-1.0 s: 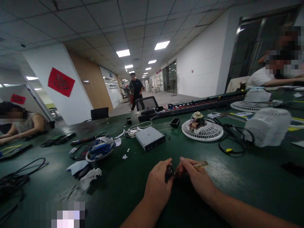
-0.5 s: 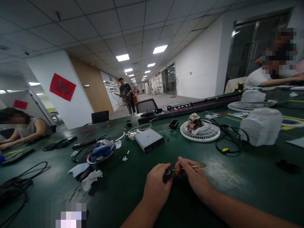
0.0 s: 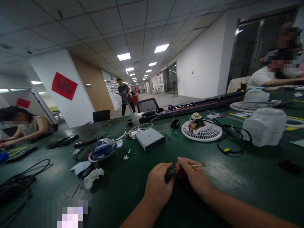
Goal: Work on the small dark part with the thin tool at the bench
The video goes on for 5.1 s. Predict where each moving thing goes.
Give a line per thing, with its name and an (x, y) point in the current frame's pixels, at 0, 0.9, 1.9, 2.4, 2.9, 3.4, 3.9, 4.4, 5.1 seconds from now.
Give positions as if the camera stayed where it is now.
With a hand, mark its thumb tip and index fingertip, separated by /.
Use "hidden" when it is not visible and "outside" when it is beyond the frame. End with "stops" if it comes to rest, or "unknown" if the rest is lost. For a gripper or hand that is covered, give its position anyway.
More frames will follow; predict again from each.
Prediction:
small dark part: (169, 174) (169, 175) (171, 174) (162, 173) (164, 172) (167, 173) (169, 177) (162, 169) (166, 172)
thin screwdriver with yellowish handle: (190, 167) (189, 167) (188, 170) (183, 172) (187, 169) (188, 169) (187, 167) (189, 166) (188, 169)
left hand: (170, 177)/(174, 165) (169, 177)/(175, 166) (167, 177)/(174, 166) (160, 175)/(163, 161) (165, 174)/(167, 163) (168, 175)/(171, 163) (169, 178)/(177, 164) (164, 171)/(165, 161) (166, 173)/(169, 162)
right hand: (177, 158)/(178, 171) (175, 159)/(178, 173) (174, 161)/(177, 175) (173, 175)/(178, 177) (173, 170)/(183, 172) (173, 169)/(185, 172) (172, 170)/(182, 169) (185, 156)/(174, 164) (179, 159)/(171, 169)

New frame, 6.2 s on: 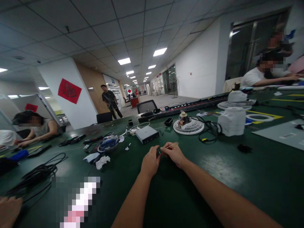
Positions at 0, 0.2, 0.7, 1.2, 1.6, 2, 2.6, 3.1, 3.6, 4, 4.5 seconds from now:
small dark part: (158, 153) (154, 157) (156, 154) (157, 155) (158, 156) (158, 157) (158, 158) (158, 158) (155, 157) (149, 155) (155, 155)
thin screwdriver with yellowish handle: (170, 147) (166, 151) (167, 150) (168, 150) (169, 150) (169, 150) (169, 151) (168, 151) (168, 149) (165, 154) (169, 147)
left hand: (159, 156)/(159, 147) (157, 159)/(158, 150) (157, 158)/(157, 151) (158, 158)/(158, 151) (159, 160)/(159, 152) (159, 160)/(159, 150) (160, 162)/(160, 151) (160, 163)/(160, 155) (156, 158)/(155, 150) (150, 156)/(149, 148) (156, 158)/(157, 151)
right hand: (159, 150)/(163, 151) (159, 154)/(161, 154) (162, 145)/(164, 151) (163, 145)/(167, 152) (163, 145)/(166, 152) (163, 146)/(166, 152) (163, 146)/(165, 153) (162, 147)/(165, 154) (163, 145)/(163, 151) (163, 161)/(164, 158) (160, 154)/(167, 151)

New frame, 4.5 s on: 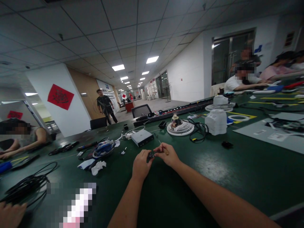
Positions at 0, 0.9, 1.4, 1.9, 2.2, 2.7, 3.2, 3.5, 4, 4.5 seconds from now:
right hand: (155, 155)/(161, 151) (155, 155)/(162, 152) (155, 155)/(160, 155) (158, 143)/(157, 151) (157, 145)/(159, 153) stops

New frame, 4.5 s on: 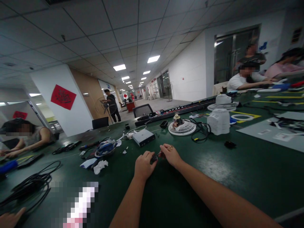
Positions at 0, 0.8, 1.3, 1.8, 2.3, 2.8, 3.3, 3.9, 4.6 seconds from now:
thin screwdriver with yellowish handle: (164, 150) (165, 150) (163, 149) (164, 150) (164, 150) (164, 150) (163, 151) (161, 156) (162, 150)
right hand: (160, 145)/(162, 152) (159, 144)/(161, 151) (159, 144)/(162, 151) (159, 145)/(161, 152) (159, 145)/(161, 151) (158, 146)/(160, 153) (159, 145)/(161, 153) (159, 160)/(158, 158) (157, 157)/(159, 155)

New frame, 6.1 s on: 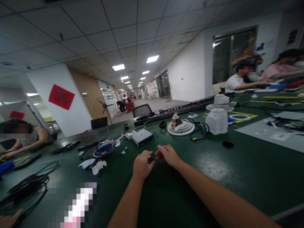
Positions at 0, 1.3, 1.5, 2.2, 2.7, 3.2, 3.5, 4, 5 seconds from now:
thin screwdriver with yellowish handle: (162, 150) (162, 149) (162, 149) (162, 149) (163, 149) (163, 149) (163, 150) (159, 156) (160, 149)
right hand: (156, 145)/(155, 155) (158, 144)/(157, 153) (158, 145)/(157, 155) (158, 144)/(156, 154) (157, 144)/(156, 154) (158, 144)/(157, 153) (157, 144)/(157, 154) (150, 163)/(154, 162) (155, 158)/(157, 154)

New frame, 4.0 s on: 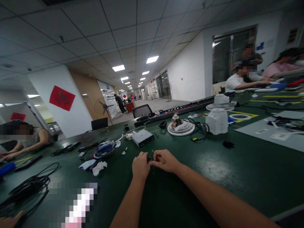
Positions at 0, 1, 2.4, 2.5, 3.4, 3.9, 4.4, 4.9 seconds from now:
small dark part: (148, 158) (150, 157) (152, 158) (152, 158) (156, 160) (153, 158) stops
thin screwdriver with yellowish handle: (159, 157) (160, 149) hidden hidden (163, 151) stops
left hand: (148, 160)/(148, 154) (151, 159)/(151, 153) (153, 159)/(154, 153) (154, 159)/(154, 153) (158, 163)/(159, 155) (154, 160)/(155, 153) stops
right hand: (151, 164)/(154, 163) (155, 159)/(157, 154) unknown

